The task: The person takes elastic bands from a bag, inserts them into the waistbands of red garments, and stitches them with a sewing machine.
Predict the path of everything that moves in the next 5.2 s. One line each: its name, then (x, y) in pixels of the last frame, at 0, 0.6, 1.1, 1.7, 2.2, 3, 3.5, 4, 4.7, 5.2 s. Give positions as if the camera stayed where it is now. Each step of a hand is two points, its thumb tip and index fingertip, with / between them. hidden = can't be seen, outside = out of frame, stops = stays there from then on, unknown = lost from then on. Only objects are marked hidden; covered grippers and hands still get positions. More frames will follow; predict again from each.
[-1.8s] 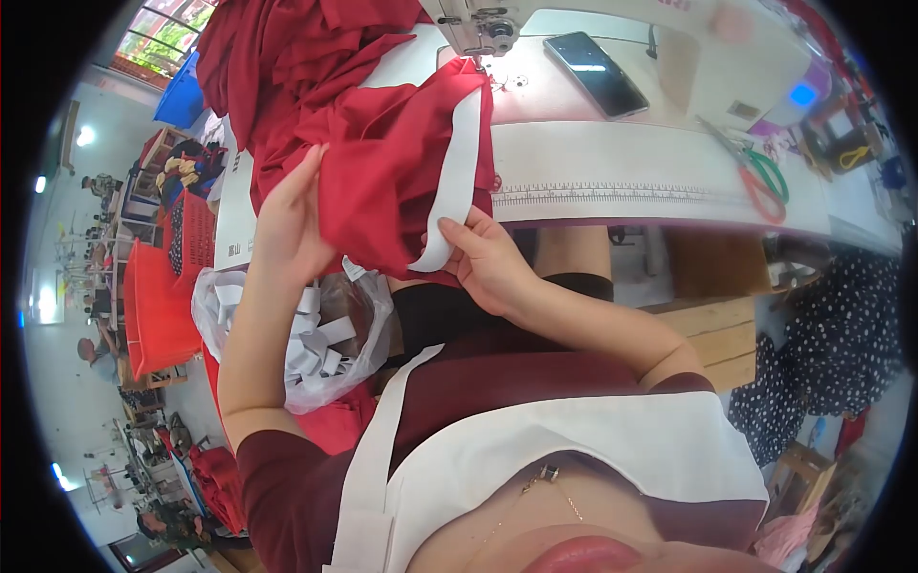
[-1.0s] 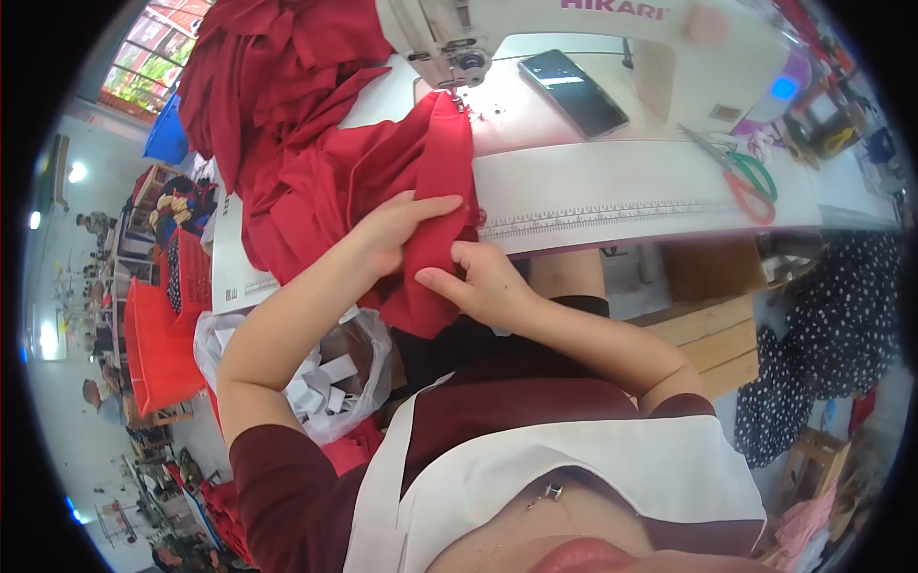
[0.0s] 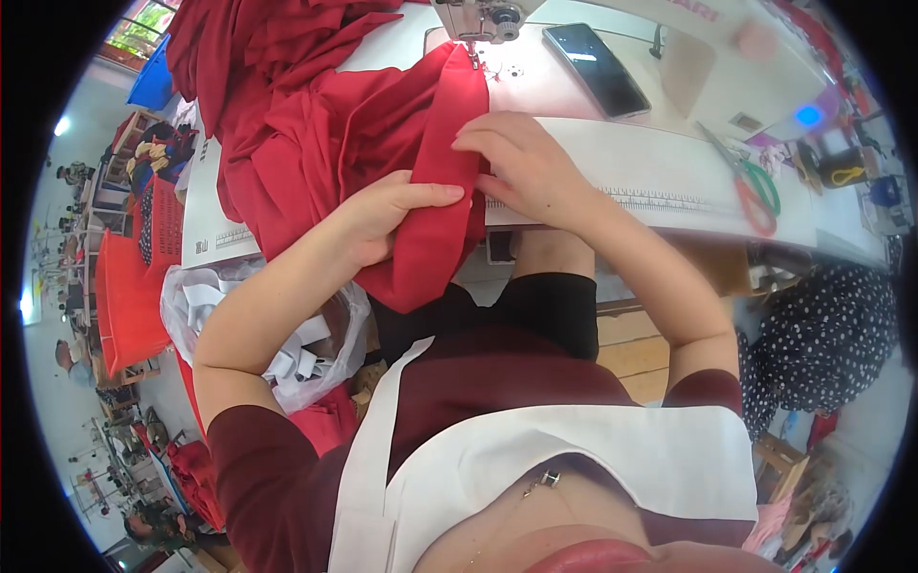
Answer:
red garment: (359, 160) (358, 162) (380, 138) (396, 108) (364, 107) (312, 157) (327, 160) (344, 150) (365, 160) (361, 173)
white elastic band: hidden hidden hidden hidden hidden (442, 110) (486, 101) (430, 130) hidden hidden
left hand: (456, 189)/(467, 184) (459, 137)/(463, 107) (454, 102)/(459, 72) (438, 47)/(439, 33) (360, 69)/(357, 100) (301, 220)/(276, 216) (326, 208)/(303, 208) (296, 244)/(287, 221) (365, 336)/(353, 296) (468, 106)/(471, 108)
right hand: (485, 166)/(472, 137) (497, 233)/(475, 216) (495, 191)/(470, 173) (501, 114)/(476, 96) (464, 180)/(440, 163) (490, 83)/(474, 87) (588, 83)/(582, 85) (460, 190)/(441, 153) (418, 244)/(411, 231) (439, 222)/(422, 213)

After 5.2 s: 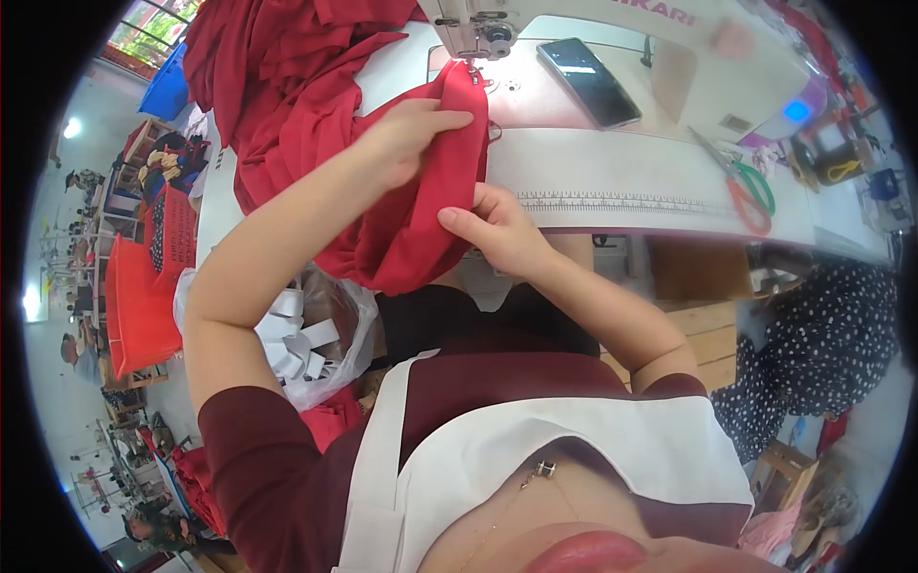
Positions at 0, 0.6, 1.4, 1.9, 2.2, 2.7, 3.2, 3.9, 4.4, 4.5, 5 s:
red garment: (370, 179) (377, 156) (373, 177) (376, 164) (364, 148) (361, 130) (353, 159) (332, 169) (335, 164) (330, 163) (346, 159)
white elastic band: hidden hidden hidden hidden hidden hidden (444, 155) (433, 147) (424, 140) (421, 138) hidden
left hand: (467, 119)/(470, 120) (469, 135)/(475, 140) (463, 136)/(461, 116) (457, 111)/(461, 88) (456, 90)/(456, 73) (348, 186)/(343, 150) (319, 256)/(324, 225) (338, 248)/(326, 244) (319, 231)/(310, 229) (319, 234)/(308, 229) (367, 279)/(360, 259)
right hand: (440, 223)/(425, 215) (492, 167)/(487, 131) (500, 165)/(490, 157) (492, 144)/(478, 137) (495, 117)/(479, 107) (507, 115)/(497, 110) (377, 217)/(362, 188) (444, 156)/(442, 145) (422, 156)/(415, 144) (432, 152)/(425, 141) (464, 168)/(456, 157)

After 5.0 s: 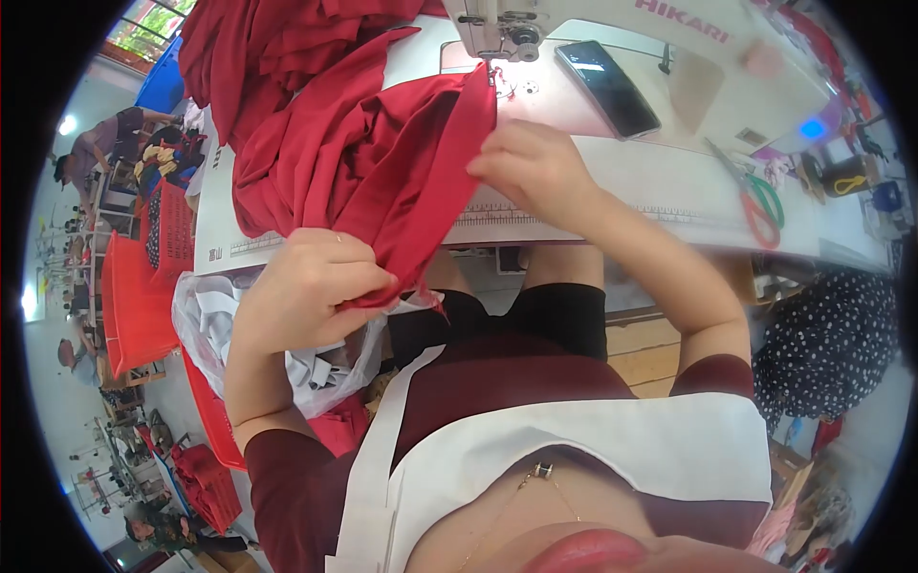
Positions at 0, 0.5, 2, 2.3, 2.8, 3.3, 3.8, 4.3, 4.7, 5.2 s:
red garment: (361, 169) (381, 205) (372, 145) (381, 139) (370, 116) (368, 112) (353, 101) (317, 153) (599, 184) (761, 425)
left hand: (388, 302)/(380, 281) (477, 132)/(480, 109) (469, 134)/(472, 116) (474, 141)/(483, 108) (472, 79)/(470, 63) (462, 81)/(465, 75) (420, 121)/(421, 117) (48, 229)/(57, 195) (683, 129)/(719, 110) (806, 476)/(818, 467)
right hand: (487, 180)/(480, 169) (499, 235)/(489, 226) (511, 198)/(499, 188) (505, 207)/(502, 197) (505, 125)/(500, 116) (513, 113)/(501, 94) (394, 87)/(397, 81) (584, 200)/(546, 160) (837, 276)/(857, 276) (849, 402)/(863, 389)

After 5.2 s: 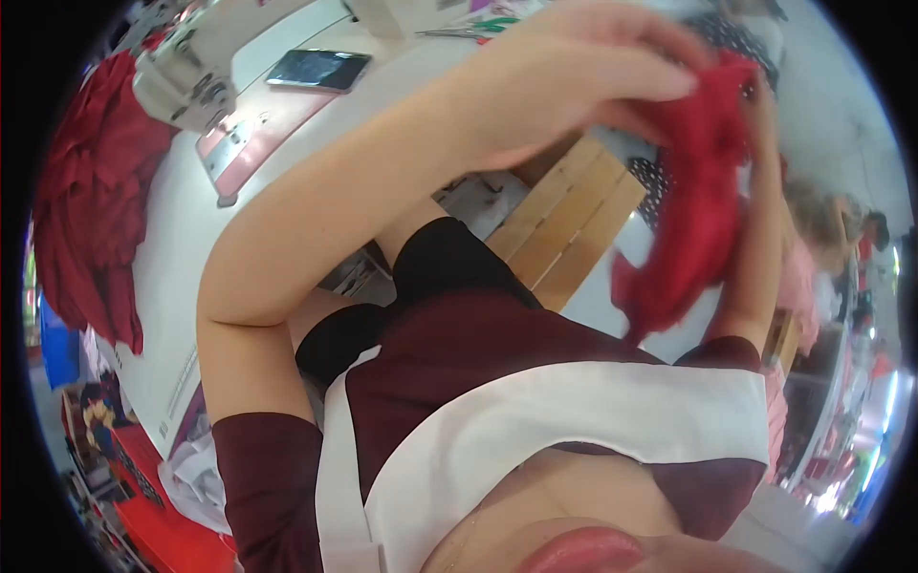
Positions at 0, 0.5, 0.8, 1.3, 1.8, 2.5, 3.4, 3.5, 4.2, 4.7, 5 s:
red garment: (696, 193) (560, 191) stops
red garment: hidden hidden (97, 140) hidden (155, 307) (172, 322) (163, 352) (160, 350) (137, 362) (210, 283) (217, 280)
left hand: (683, 95)/(701, 89) (154, 169)/(159, 163) unknown
right hand: (736, 89)/(738, 70) (459, 172)/(454, 168) (350, 170)/(336, 163) (344, 164)/(337, 157) (213, 257)/(188, 254) (206, 299)/(193, 320) (130, 261)/(119, 265) (111, 246)/(106, 250) (139, 276)/(132, 271) (340, 259)/(346, 257) (240, 235)/(215, 205)

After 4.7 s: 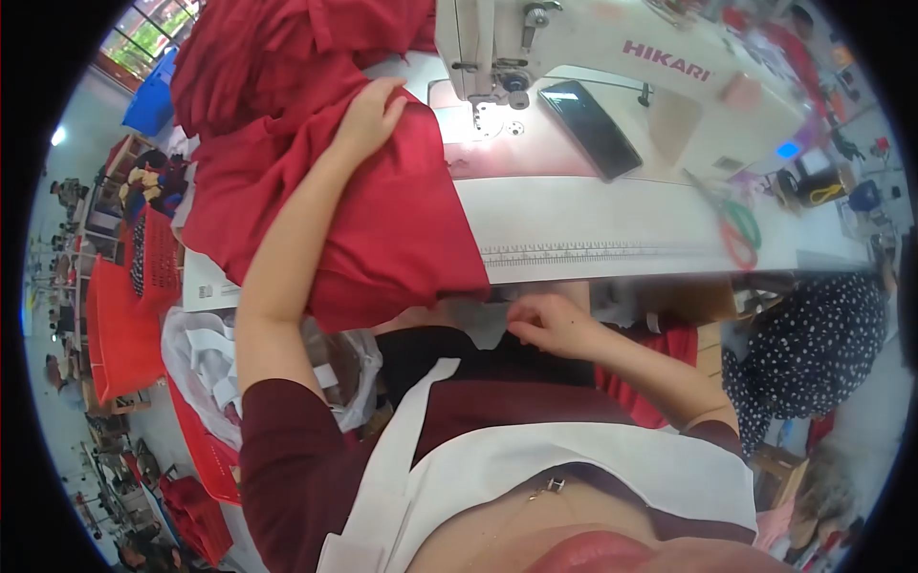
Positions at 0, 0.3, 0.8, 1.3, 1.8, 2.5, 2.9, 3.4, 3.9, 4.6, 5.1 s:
red garment: (351, 215) (364, 224) (387, 213) (371, 206) stops
red fabric waistband piece: hidden hidden hidden hidden hidden hidden hidden hidden (282, 442) (220, 485) (299, 416)
left hand: (403, 99)/(405, 84) (407, 131)/(409, 119) (447, 112)/(453, 113) (400, 376)/(404, 371) (409, 366)/(411, 362) (416, 352)/(421, 350) (415, 411)/(435, 413) (185, 425)/(185, 420) (233, 448)/(231, 458) (174, 497)/(169, 480) (316, 416)/(299, 366)
right hand: (504, 326)/(506, 324) (434, 231)/(428, 179) (493, 225)/(491, 176) (597, 385)/(584, 375) (588, 386)/(574, 377) (582, 352)/(574, 345) (569, 370)/(554, 369) (330, 555)/(307, 537) outside (262, 471)/(258, 469) (285, 347)/(273, 360)

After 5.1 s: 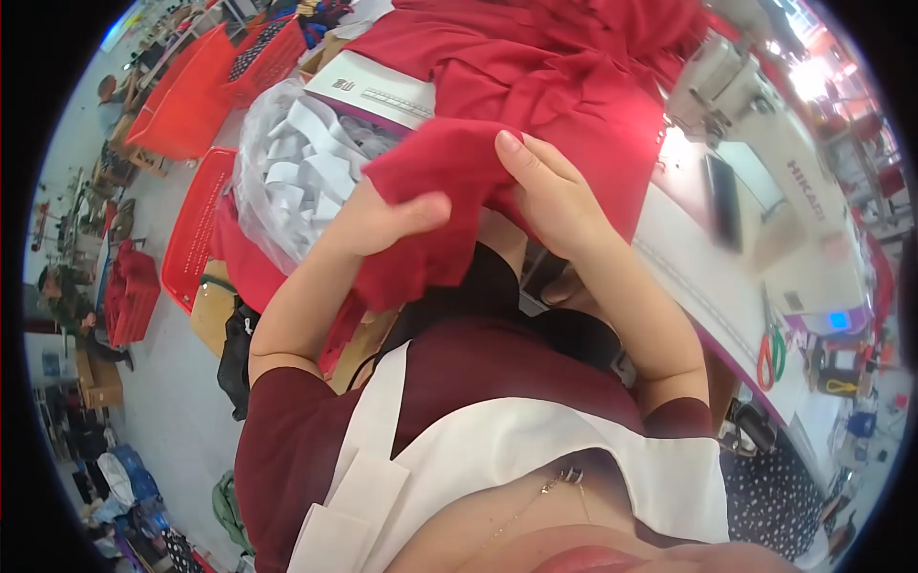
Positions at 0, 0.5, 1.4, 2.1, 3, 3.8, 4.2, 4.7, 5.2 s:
red fabric waistband piece: (430, 193) (417, 202) (443, 210) (454, 201) (439, 234) (459, 216) (503, 192) (465, 223) (454, 215)
white elastic band: hidden hidden hidden hidden hidden (301, 76) (394, 95) (428, 186) (487, 205)
left hand: (454, 204)/(464, 161) (391, 150)/(413, 139) (459, 175)/(474, 167) (451, 138)/(464, 164) (405, 180)/(408, 201) outside (373, 36)/(376, 40) (410, 127)/(416, 128) (413, 117)/(422, 139)
right hand: (509, 124)/(462, 132) (478, 297)/(484, 279) (501, 184)/(501, 169) (496, 220)/(485, 226) (482, 213)/(472, 213) (525, 175)/(514, 167) (562, 82)/(554, 70) (495, 147)/(484, 135) (501, 137)/(481, 131)

